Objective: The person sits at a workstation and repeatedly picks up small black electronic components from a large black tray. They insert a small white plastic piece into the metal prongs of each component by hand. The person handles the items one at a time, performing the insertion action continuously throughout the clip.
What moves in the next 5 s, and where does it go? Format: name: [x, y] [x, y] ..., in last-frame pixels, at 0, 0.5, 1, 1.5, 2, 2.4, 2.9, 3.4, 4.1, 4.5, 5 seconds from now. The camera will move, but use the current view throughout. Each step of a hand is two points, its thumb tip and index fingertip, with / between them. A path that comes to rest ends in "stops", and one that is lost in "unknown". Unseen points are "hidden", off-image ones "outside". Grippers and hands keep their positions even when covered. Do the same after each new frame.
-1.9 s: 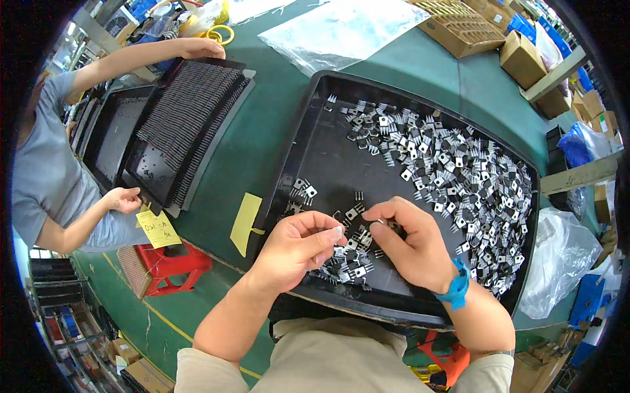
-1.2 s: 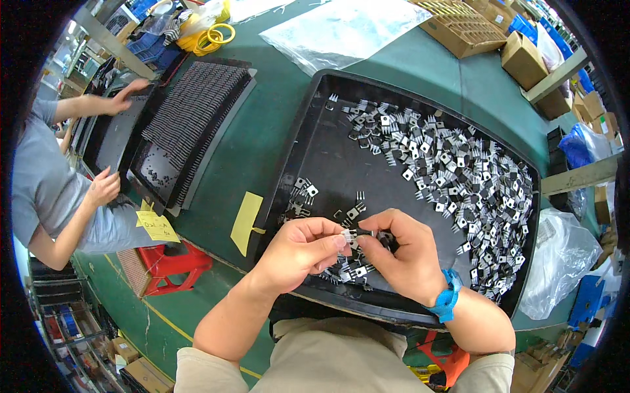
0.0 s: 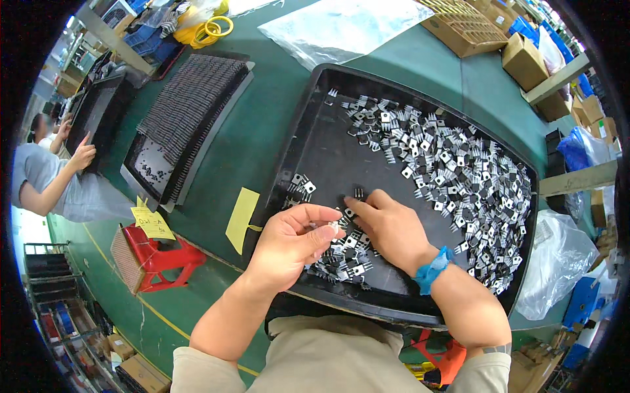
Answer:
black three-pronged component: [349, 211] [379, 215] [367, 231] [363, 233] [356, 242] hidden hidden hidden hidden hidden hidden
black three-pronged component: hidden hidden hidden hidden hidden hidden [363, 241] [362, 238] [355, 242] [368, 229] hidden
small white plastic piece: [334, 226] [339, 230] [338, 228] [344, 233] [345, 242] hidden hidden hidden hidden hidden hidden
small white plastic piece: hidden hidden hidden hidden hidden [326, 231] [339, 232] [342, 237] [343, 242] hidden hidden
left hand: [333, 228]/[337, 215] [336, 231]/[336, 228] [332, 227]/[335, 230] [336, 232]/[340, 237] [343, 244]/[342, 243] [333, 232]/[340, 223] [334, 232]/[338, 220] [335, 234]/[341, 222] [345, 245]/[346, 245] [332, 234]/[343, 228] [327, 223]/[336, 211]
right hand: [362, 223]/[356, 211] [378, 224]/[373, 210] [365, 242]/[363, 226] [362, 243]/[360, 227] [355, 251]/[351, 237] [364, 233]/[363, 222] [367, 249]/[368, 238] [364, 246]/[365, 236] [359, 249]/[356, 239] [365, 237]/[371, 232] [372, 280]/[369, 273]

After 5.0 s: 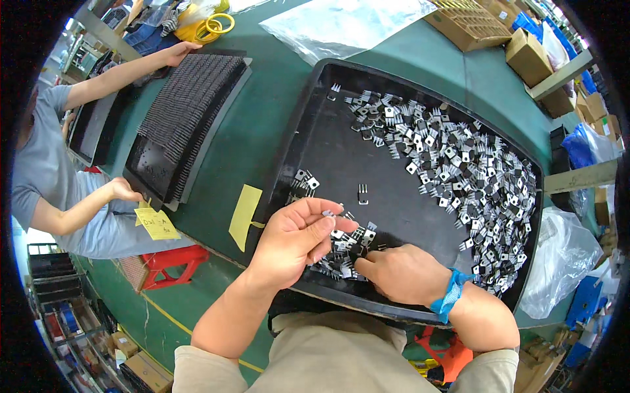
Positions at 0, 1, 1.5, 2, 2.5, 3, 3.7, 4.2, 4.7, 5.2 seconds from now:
black three-pronged component: hidden [361, 239] [371, 238] [358, 241] [410, 164] hidden hidden hidden hidden hidden
black three-pronged component: [363, 195] [363, 195] [363, 195] [363, 195] [363, 195] [363, 195] [363, 195] [377, 197] [393, 200] [372, 218]
small white plastic piece: [329, 215] [346, 239] [356, 240] [349, 242] hidden hidden hidden hidden hidden hidden
left hand: [331, 219]/[340, 208] [348, 242]/[355, 237] [348, 241]/[355, 237] [351, 243]/[350, 249] [335, 221]/[336, 222] [315, 191]/[338, 196] [320, 195]/[332, 191] [343, 174]/[359, 186] [358, 208]/[364, 201] [361, 215]/[368, 216]
right hand: [376, 277]/[373, 270] [377, 248]/[366, 233] [382, 244]/[371, 233] [369, 243]/[360, 236] [410, 174]/[420, 162] [340, 278]/[338, 258] [393, 197]/[388, 186] [391, 216]/[388, 208] [401, 201]/[397, 197] [393, 234]/[383, 217]

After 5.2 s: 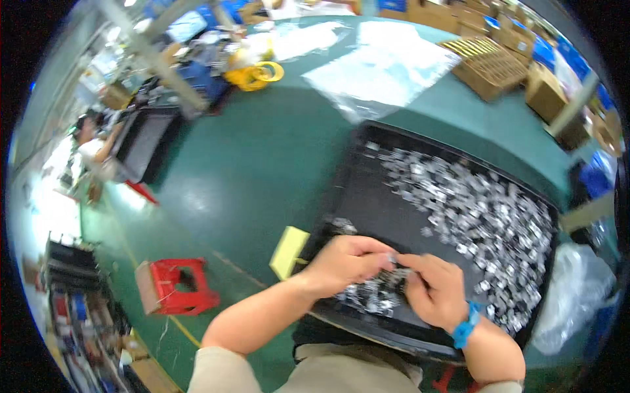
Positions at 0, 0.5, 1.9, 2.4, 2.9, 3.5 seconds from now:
black three-pronged component: [399, 259] [412, 263] [406, 262] hidden hidden hidden
black three-pronged component: hidden hidden hidden hidden [412, 262] [391, 270]
left hand: [391, 257]/[397, 258] [399, 258]/[399, 262] [378, 254]/[385, 256] [378, 248]/[387, 237] [384, 268]/[394, 243] [386, 277]/[398, 244]
right hand: [415, 274]/[407, 259] [418, 270]/[420, 261] [412, 260]/[405, 258] [407, 292]/[404, 285] [407, 270]/[411, 255] [405, 276]/[394, 266]

